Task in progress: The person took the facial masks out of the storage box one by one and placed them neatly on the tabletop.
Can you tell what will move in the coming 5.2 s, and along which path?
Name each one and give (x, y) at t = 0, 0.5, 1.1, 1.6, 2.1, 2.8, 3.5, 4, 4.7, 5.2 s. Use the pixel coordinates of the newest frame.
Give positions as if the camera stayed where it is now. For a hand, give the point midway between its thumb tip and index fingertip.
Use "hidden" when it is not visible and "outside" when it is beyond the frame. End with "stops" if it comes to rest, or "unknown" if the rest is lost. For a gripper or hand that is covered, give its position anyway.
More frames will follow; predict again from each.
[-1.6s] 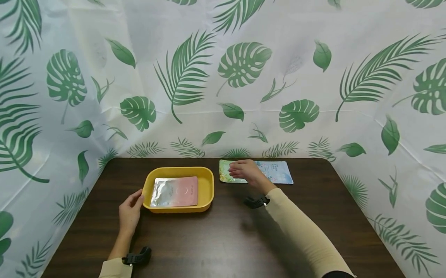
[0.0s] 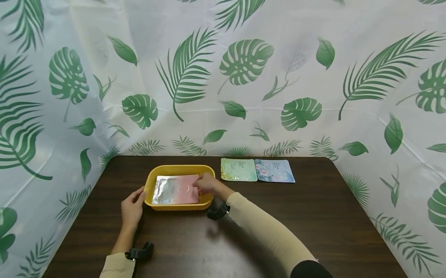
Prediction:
pink and silver mask packet: (176, 190) (175, 189) (174, 189) (174, 190) (173, 189) (174, 187) (183, 180) (194, 175) (216, 173) (234, 174)
right hand: (200, 185) (200, 189) (199, 187) (201, 188) (199, 187) (198, 181) (208, 175) (219, 171) (242, 170) (261, 172)

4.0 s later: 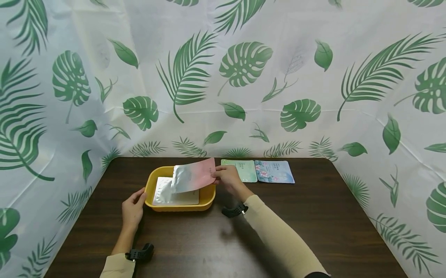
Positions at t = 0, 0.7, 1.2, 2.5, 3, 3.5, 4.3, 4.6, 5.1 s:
pink and silver mask packet: (194, 176) (216, 174) (234, 175) (241, 193) stops
right hand: (219, 172) (241, 171) (260, 173) (266, 191) (269, 193) (271, 190) (257, 180) (249, 175) (239, 171)

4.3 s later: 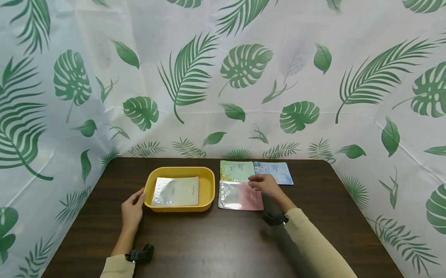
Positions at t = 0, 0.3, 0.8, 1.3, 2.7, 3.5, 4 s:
right hand: (256, 181) (249, 175) (238, 172) (227, 172) (199, 189) (201, 192) (202, 192)

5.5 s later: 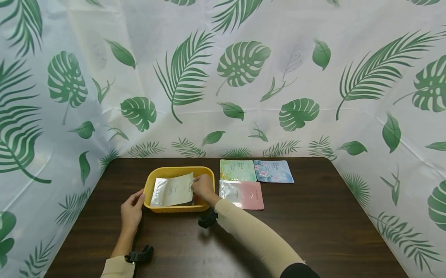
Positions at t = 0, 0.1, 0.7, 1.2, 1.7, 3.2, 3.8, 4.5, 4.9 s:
cream and silver mask packet: (173, 191) (173, 190) (177, 187) (181, 184) (188, 180) (225, 174) (248, 179) (275, 189) (284, 195)
right hand: (201, 185) (201, 184) (202, 179) (207, 176) (215, 173) (253, 170) (277, 176) (302, 186) (311, 192)

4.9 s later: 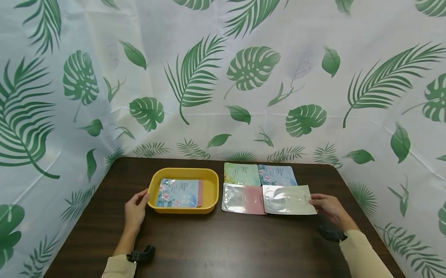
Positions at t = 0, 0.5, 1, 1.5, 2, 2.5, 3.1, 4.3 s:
right hand: (315, 198) (317, 201) (317, 203) (316, 199) (304, 192) (292, 185) (269, 178) (234, 174)

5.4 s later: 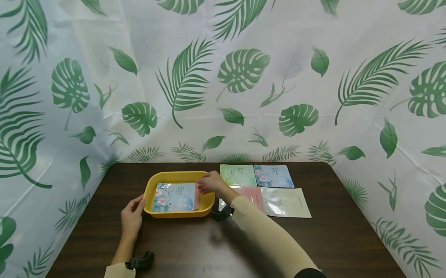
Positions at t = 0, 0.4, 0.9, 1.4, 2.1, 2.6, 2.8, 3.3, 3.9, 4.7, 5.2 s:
blue floral mask packet: (174, 197) (174, 197) (174, 197) (172, 198) (171, 196) (171, 195) (171, 193) (178, 189) (189, 187) (214, 189) (233, 196)
right hand: (205, 181) (200, 188) (199, 196) (198, 195) (194, 192) (194, 189) (194, 187) (201, 182) (212, 181) (240, 183) (258, 191)

